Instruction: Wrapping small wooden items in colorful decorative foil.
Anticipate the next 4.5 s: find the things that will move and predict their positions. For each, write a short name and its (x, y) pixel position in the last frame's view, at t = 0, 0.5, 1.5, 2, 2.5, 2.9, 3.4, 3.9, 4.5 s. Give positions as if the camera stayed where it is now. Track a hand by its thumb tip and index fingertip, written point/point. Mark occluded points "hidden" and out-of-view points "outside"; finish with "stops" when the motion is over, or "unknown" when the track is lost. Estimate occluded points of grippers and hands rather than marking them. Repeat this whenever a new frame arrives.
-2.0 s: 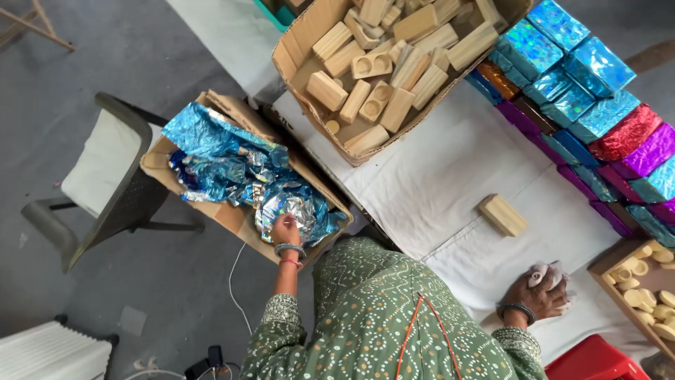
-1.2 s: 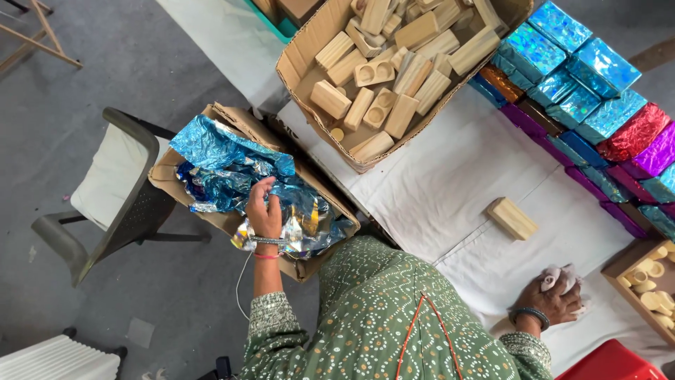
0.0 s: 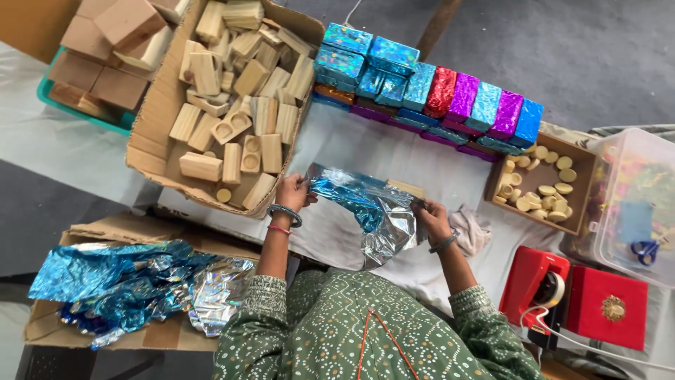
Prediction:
blue and silver foil sheet: (369, 209) (368, 218) (350, 210) (354, 187) (349, 181) (393, 192) (400, 194) (386, 209) (383, 206)
small wooden block: (407, 189) (407, 189) (422, 198) (446, 196) (459, 199) stops
left hand: (311, 179)/(311, 183) (369, 218)/(381, 209) (320, 238)/(320, 235) (345, 233)/(346, 230) (355, 234)/(358, 229) (346, 233)/(344, 224) (375, 243)/(381, 210) (383, 263)/(393, 237) (378, 260)/(390, 237)
right hand: (414, 206)/(411, 204) (403, 209)/(403, 210) (421, 199)/(427, 185) (448, 213)/(465, 190) (380, 203)/(380, 174) (434, 224)/(442, 221) (435, 228)/(441, 226) (439, 220)/(449, 210) (454, 213)/(470, 196)

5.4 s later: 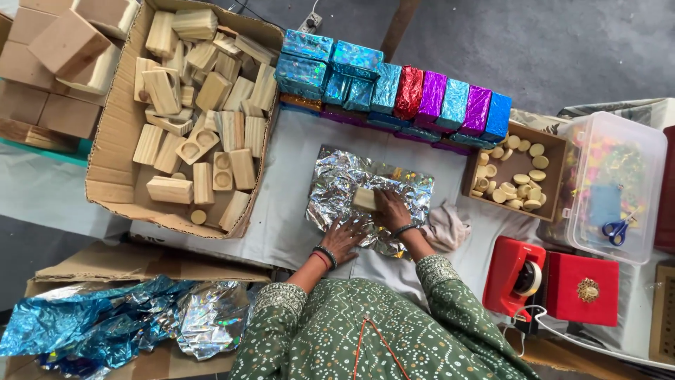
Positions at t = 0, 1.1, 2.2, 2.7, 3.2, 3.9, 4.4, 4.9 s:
blue and silver foil sheet: (369, 201) (370, 204) (371, 202) (375, 190) (371, 186) (371, 192) stops
left hand: (358, 257)/(370, 231) (307, 215)/(296, 196) (357, 208)/(363, 189) (324, 215)/(329, 207) (327, 202)/(324, 197) (329, 181)/(323, 180) (322, 187)/(317, 184) (319, 188)/(317, 184)
right hand: (374, 214)/(374, 189) (425, 236)/(437, 224) (395, 250)/(395, 244) (411, 233)/(409, 227) (413, 217)/(414, 211) (420, 208)/(424, 204) (431, 213)/(435, 208) (431, 216)/(433, 211)

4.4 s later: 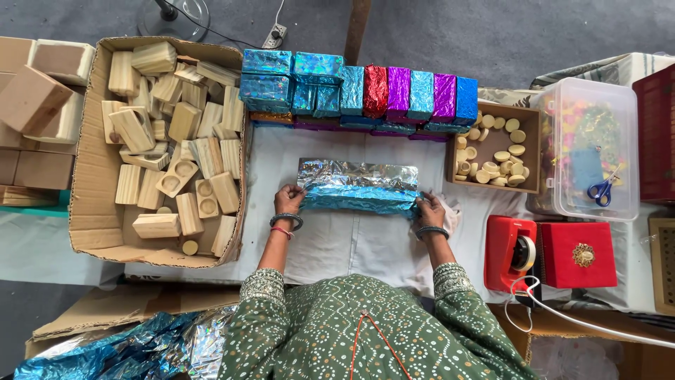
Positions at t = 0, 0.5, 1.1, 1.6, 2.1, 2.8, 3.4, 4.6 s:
blue and silver foil sheet: (358, 187) (359, 187) (356, 201) (355, 206) (353, 212) (357, 201) (365, 191) (362, 200)
left hand: (307, 191)/(301, 189) (304, 193)/(301, 189) (311, 194)/(308, 186) (346, 207)/(350, 178) (338, 205)/(333, 188) (325, 175)/(318, 180) (335, 200)/(320, 191) (341, 259)/(351, 214)
right hand: (417, 197)/(422, 191) (419, 200)/(419, 194) (390, 176)/(387, 154) (379, 179)/(380, 175) (385, 185)/(385, 181) (399, 193)/(398, 190) (401, 197)/(403, 192) (411, 237)/(395, 205)

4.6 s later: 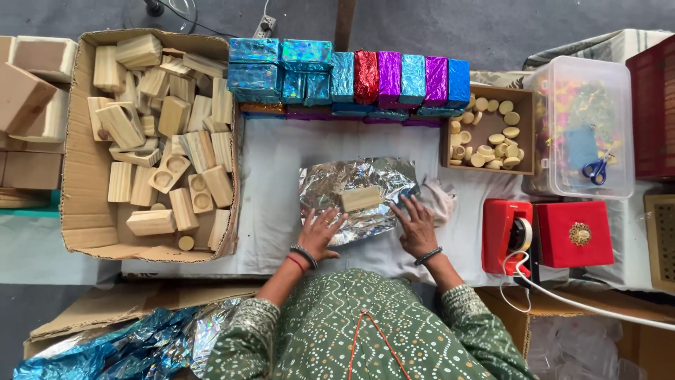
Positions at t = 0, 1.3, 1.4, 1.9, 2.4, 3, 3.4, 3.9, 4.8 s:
left hand: (338, 258)/(347, 212) (321, 223)/(316, 216) (320, 229)/(316, 221) (316, 230)/(315, 220) (319, 231)/(316, 220) (317, 214)/(314, 208) (308, 192)/(300, 175) (305, 189)/(311, 189) (310, 200)/(312, 186)
right hand: (408, 235)/(392, 203) (413, 212)/(411, 199) (412, 221)/(410, 211) (364, 221)/(353, 187) (363, 205)/(356, 178) (407, 215)/(410, 193) (416, 189)/(422, 177) (419, 188)/(419, 186) (419, 196)/(429, 177)

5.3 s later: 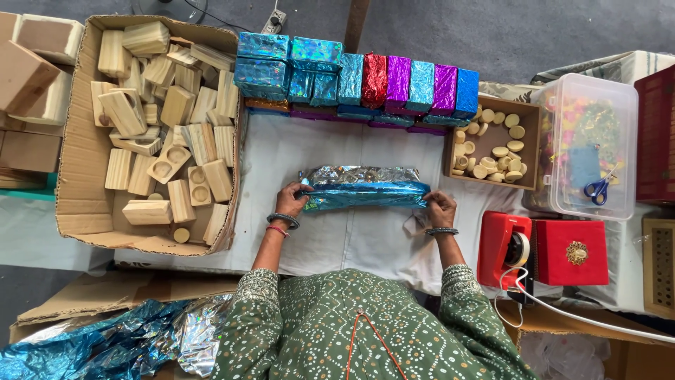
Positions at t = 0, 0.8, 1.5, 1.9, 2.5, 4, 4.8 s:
left hand: (309, 197)/(312, 189) (312, 194)/(308, 191) (312, 192)/(310, 190) (312, 199)/(311, 198) (311, 191)/(310, 193) (359, 215)/(359, 191) (358, 216)/(359, 190)
right hand: (428, 193)/(427, 192) (415, 203)/(419, 198) (423, 188)/(420, 189) (427, 194)/(421, 190) (396, 191)/(400, 177) (368, 191)/(369, 184) (369, 191)/(369, 182)

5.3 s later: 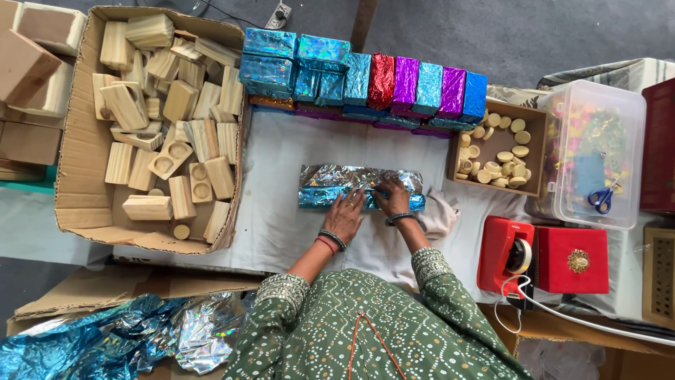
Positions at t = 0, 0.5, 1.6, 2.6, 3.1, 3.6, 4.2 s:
left hand: (363, 218)/(364, 195) (355, 218)/(362, 194) (352, 212)/(360, 194) (356, 232)/(362, 207) (363, 227)/(365, 197) stops
right hand: (371, 193)/(375, 186) (366, 212)/(367, 181) (371, 201)/(369, 190) (369, 196)/(368, 188) (380, 195)/(381, 190) (416, 204)/(417, 198) (447, 202)/(449, 196)

